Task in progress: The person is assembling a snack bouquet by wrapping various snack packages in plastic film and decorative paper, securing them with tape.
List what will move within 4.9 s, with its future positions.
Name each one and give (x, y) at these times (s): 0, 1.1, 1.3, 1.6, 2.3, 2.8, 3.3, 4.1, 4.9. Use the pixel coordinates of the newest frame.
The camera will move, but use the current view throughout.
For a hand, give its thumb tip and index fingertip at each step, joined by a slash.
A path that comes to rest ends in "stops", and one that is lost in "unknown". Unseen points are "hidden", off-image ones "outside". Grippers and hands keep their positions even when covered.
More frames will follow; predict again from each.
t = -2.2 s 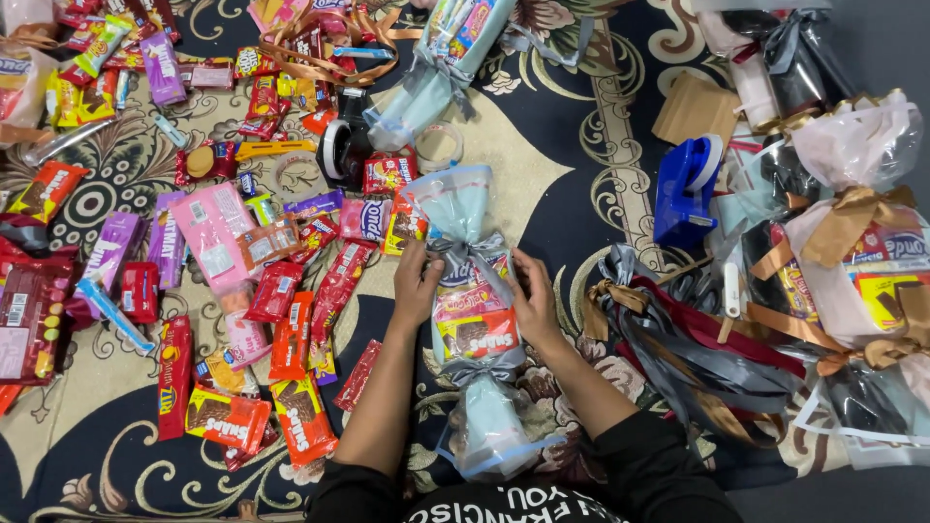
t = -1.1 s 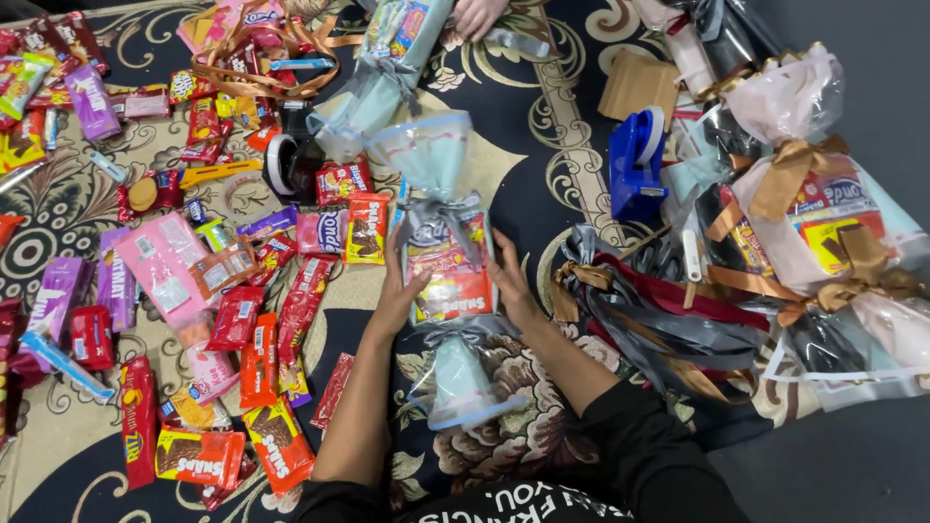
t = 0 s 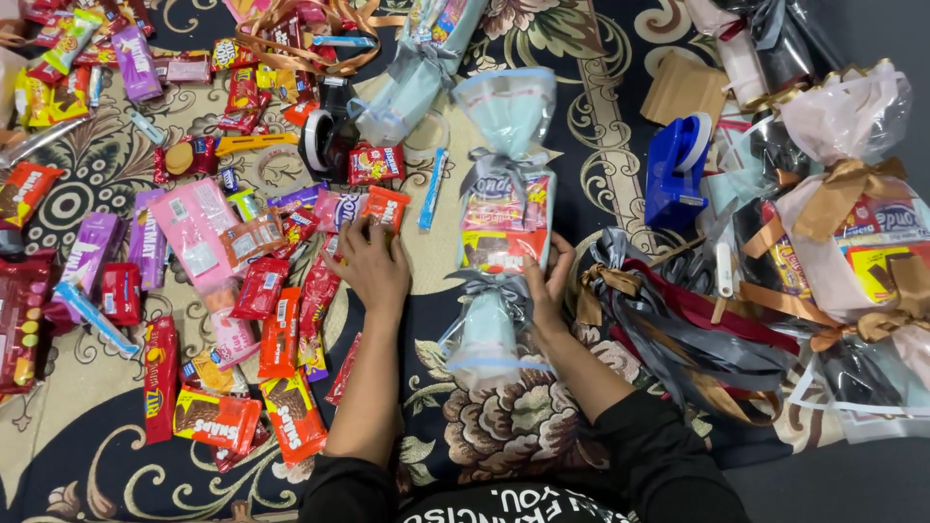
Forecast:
light blue wrapped snack bouquet with grey ribbons: (506, 225) (500, 223) (499, 227) (500, 227) (389, 255) stops
orange Snaps packet: (384, 211) (257, 286) stops
blue snack stick: (433, 189) (269, 294) (295, 297) stops
small red snack packet: (376, 164) (376, 164) (388, 165) (373, 162) (249, 232) (293, 217) stops
pink Monde snack packet: (341, 211) (339, 205) (277, 240) stops
left hand: (396, 240)/(389, 235) (340, 201)/(319, 173) (394, 192)/(387, 151) (388, 197)/(390, 176) (319, 240)/(303, 225) (383, 266)/(363, 231) (381, 266)/(363, 231) (602, 351)/(617, 333) (721, 289)/(729, 276)
right hand: (523, 257)/(547, 235) (521, 250)/(543, 226) (519, 252)/(541, 228) (522, 255)/(544, 228) (400, 276)/(421, 255) (413, 286)/(421, 263) (448, 278)/(447, 256) (720, 245)/(722, 245) (768, 300)/(778, 271)

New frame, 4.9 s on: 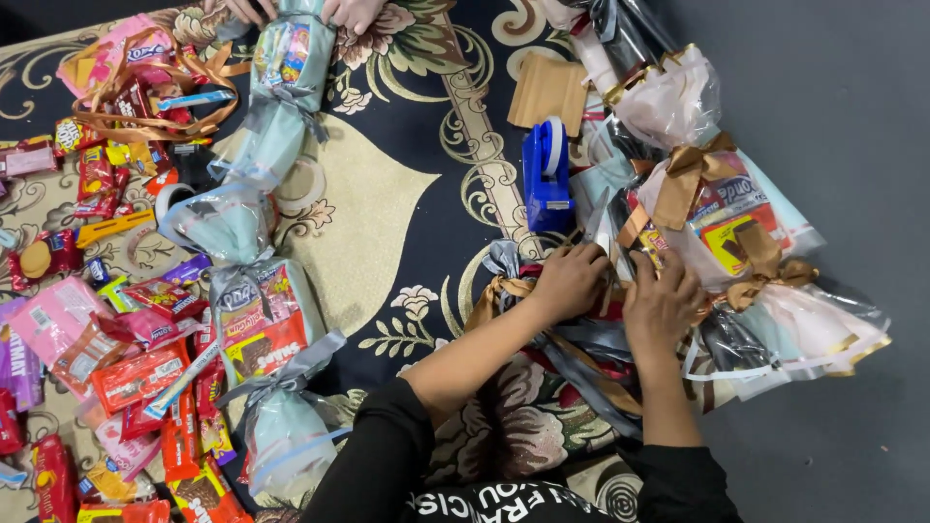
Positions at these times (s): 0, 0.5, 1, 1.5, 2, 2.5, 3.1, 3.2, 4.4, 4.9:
light blue wrapping sheet: (602, 186) (602, 186) (618, 158) (611, 150) (611, 160) (605, 167) (547, 206) (542, 210) (407, 251) (393, 263)
black wrapped snack bouquet with copper ribbons: (654, 244) (664, 232) (675, 224) (669, 226) (673, 214) (673, 210) (676, 215) (676, 215) (659, 218) (654, 219)
pink wrapped snack bouquet with gold ribbons: (724, 218) (724, 218) (724, 218) (724, 218) (746, 221) (745, 214) (717, 207) stops
left hand: (600, 280)/(605, 266) (603, 209)/(611, 191) (610, 192)/(605, 179) (611, 181)/(607, 172) (607, 170)/(602, 155) (592, 151)/(586, 147) (480, 155)/(484, 171) (470, 151)/(473, 169) (238, 192)/(221, 199) (434, 260)/(446, 221)
right hand: (639, 284)/(638, 258) (645, 263)/(653, 252) (659, 255)/(655, 253) (586, 262)/(636, 250) (600, 261)/(637, 240) (625, 270)/(642, 242) (635, 267)/(645, 243) (638, 266)/(646, 242) (595, 258)/(618, 247) (499, 326)/(503, 277)

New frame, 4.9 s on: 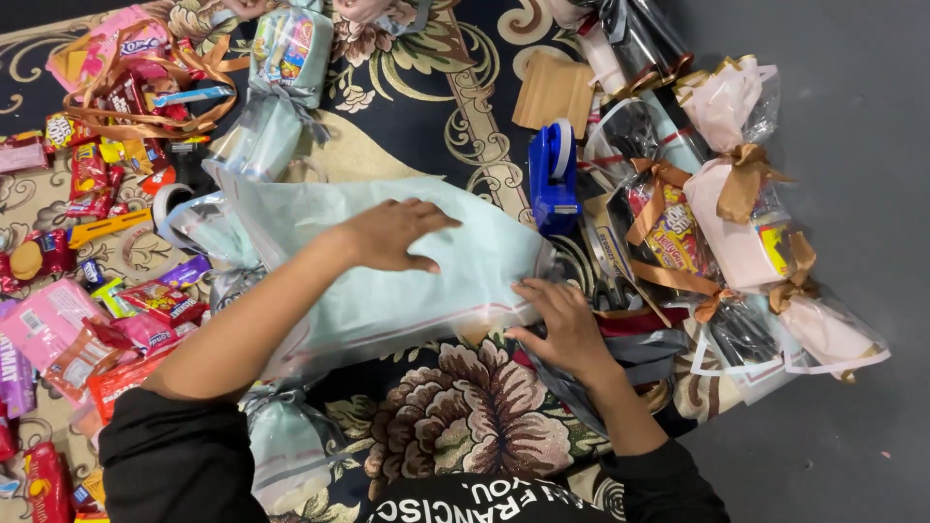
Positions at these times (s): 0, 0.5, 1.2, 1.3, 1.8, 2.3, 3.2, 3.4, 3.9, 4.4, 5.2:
light blue wrapping sheet: (400, 269) (421, 276) (424, 247) (424, 254) (379, 302) (361, 300) (373, 294) stops
small white cutter: (456, 236) (456, 236) (456, 236) (456, 236) (456, 236) (456, 236) (569, 271) (586, 278) stops
metal scissors: (578, 266) (578, 266) (578, 266) (578, 266) (578, 266) (578, 266) hidden hidden hidden (619, 258) hidden
left hand: (442, 268)/(456, 227) (425, 380)/(459, 347) (393, 299)/(431, 262) (375, 258)/(388, 252) (346, 363)/(380, 309) (427, 341)/(444, 305) (451, 313)/(448, 307) (513, 306)/(507, 298) (578, 279)/(578, 269) (631, 241)/(585, 244) (620, 246)/(591, 248)
right hand: (506, 335)/(511, 285) (551, 297)/(571, 264) (602, 267)/(597, 236) (603, 275)/(595, 239) (504, 434)/(516, 436) (460, 234)/(449, 227) (586, 284)/(589, 274) (623, 265)/(628, 256) (633, 257)/(669, 216) (646, 245)/(691, 215) (644, 241)/(693, 216)

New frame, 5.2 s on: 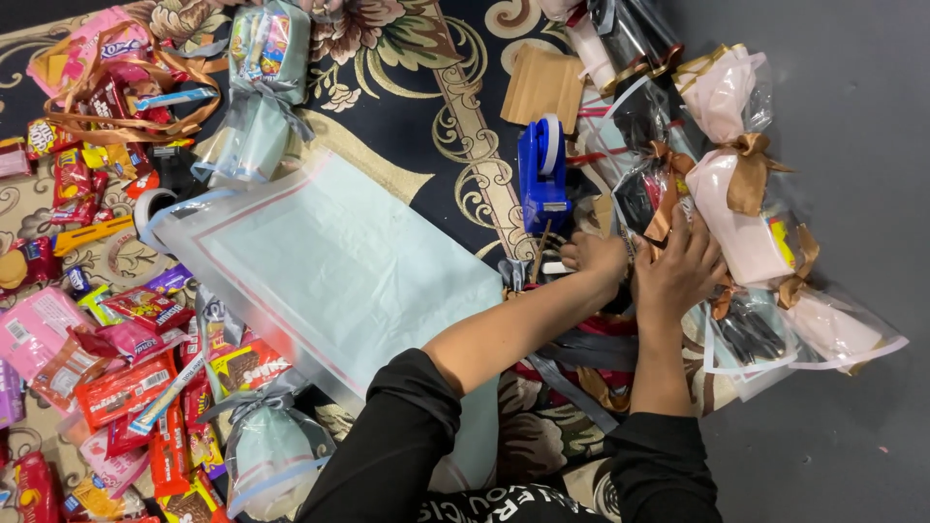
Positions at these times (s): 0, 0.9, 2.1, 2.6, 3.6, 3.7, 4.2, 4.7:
cardboard piece with blue print: (599, 221) (599, 221) (601, 226) (607, 225) (617, 225) (617, 227) (627, 215) (606, 150)
clear plastic film with red border: (603, 157) (603, 157) (603, 157) (603, 157) (603, 166) (603, 169) (597, 156) (501, 89)
black wrapped snack bouquet with copper ribbons: (661, 211) (662, 211) (661, 212) (663, 211) (668, 207) (668, 210) (679, 201) (673, 205)
pink wrapped snack bouquet with gold ribbons: (740, 218) (740, 218) (740, 218) (740, 218) (740, 218) (740, 218) (761, 220) (729, 219)
left hand: (610, 240)/(581, 242) (618, 295)/(626, 277) (609, 234)/(571, 228) (626, 242)/(604, 219) (629, 231)/(604, 209) (627, 235)/(604, 209) (635, 236)/(610, 192) (547, 185)/(474, 116)
right hand: (633, 235)/(681, 209) (634, 241)/(676, 210) (632, 241)/(673, 213) (638, 239)/(680, 211) (641, 237)/(685, 213) (641, 236)/(685, 212) (649, 223)/(700, 208) (637, 244)/(660, 210)

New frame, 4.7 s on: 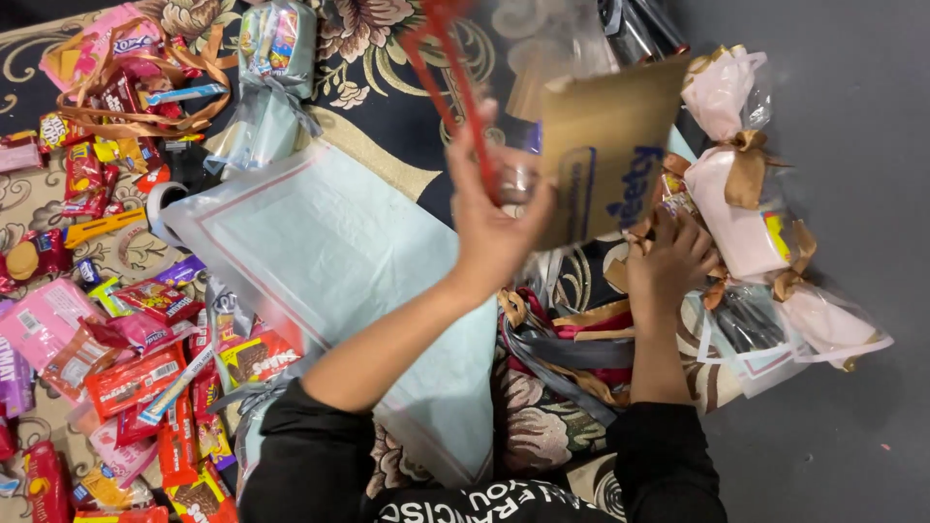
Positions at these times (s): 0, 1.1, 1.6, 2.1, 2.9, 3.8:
cardboard piece with blue print: (610, 148) (365, 319) (372, 316) stops
clear plastic film with red border: (509, 87) (355, 290) (361, 292) stops
black wrapped snack bouquet with copper ribbons: (676, 203) (652, 228) stops
bunch of grey, maroon and gold ribbons: (570, 343) (570, 343) (570, 343) (577, 343) (618, 338) (604, 351)
metal scissors: (549, 272) (550, 275) (610, 282) hidden hidden hidden
left hand: (553, 181)/(483, 113) (327, 352)/(299, 299) (421, 444)/(430, 398) (497, 350)/(522, 301) (567, 368)/(593, 359) (383, 371)/(336, 344)
right hand: (639, 243)/(662, 209) (546, 263)/(568, 257) (651, 243)/(695, 213) (520, 374)/(511, 366) (551, 439)/(558, 432) (406, 349)/(412, 311)

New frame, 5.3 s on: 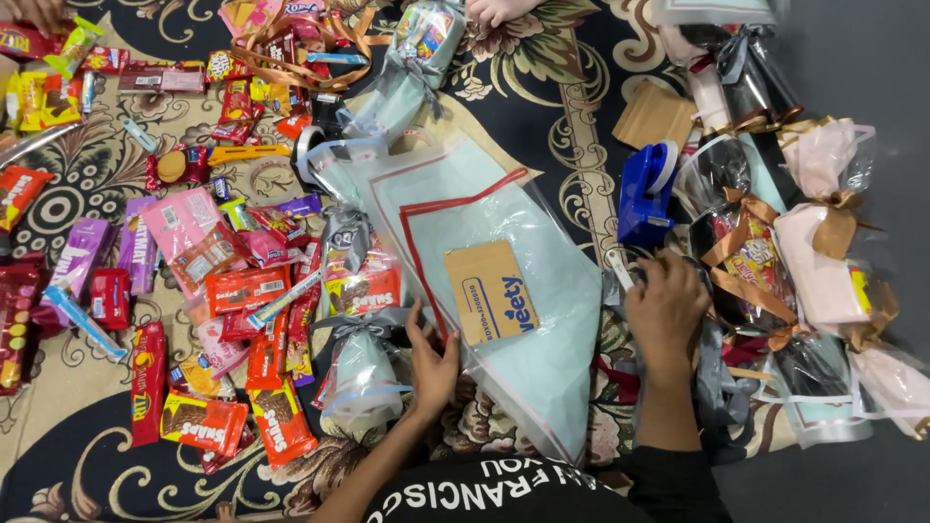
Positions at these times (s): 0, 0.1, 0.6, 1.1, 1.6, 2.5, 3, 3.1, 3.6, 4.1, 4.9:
light blue wrapped snack bouquet with grey ribbons: (360, 269) (360, 269) (347, 271) (336, 265) (333, 261) (346, 254) (342, 267) stops
light blue wrapping sheet: (494, 283) (487, 285) (487, 285) (479, 279) (473, 281) (524, 289) (496, 283) (488, 283) (504, 291) stops
cardboard piece with blue print: (491, 291) (491, 291) (491, 291) (447, 289) (439, 304) (447, 286) (447, 286) (447, 286) (447, 286) (436, 286) (485, 277)
clear plastic film with red border: (487, 261) (487, 261) (487, 261) (449, 257) (465, 262) (465, 262) (465, 262) (465, 262) (465, 262) (458, 262) (496, 274)
small white cutter: (620, 272) (625, 274) (646, 286) stops
bunch of grey, maroon and gold ribbons: (705, 349) (685, 347) stops
left hand: (459, 333)/(421, 297) (445, 333)/(409, 298) (409, 350)/(374, 320) (407, 324)/(382, 295) (423, 339)/(395, 310) (374, 310)/(337, 263) (366, 330)/(312, 292) (369, 332)/(314, 290) (434, 361)/(425, 323) (451, 384)/(450, 352) (446, 350)/(400, 319)
right hand: (644, 286)/(642, 267) (596, 283)/(591, 272) (543, 277)/(553, 256) (498, 312)/(499, 286) (537, 278)/(538, 270) (610, 280)/(616, 280) (570, 315)/(577, 270) (563, 312)/(566, 282) (564, 319)/(593, 285) (460, 350)/(452, 288) (515, 304)/(507, 282)

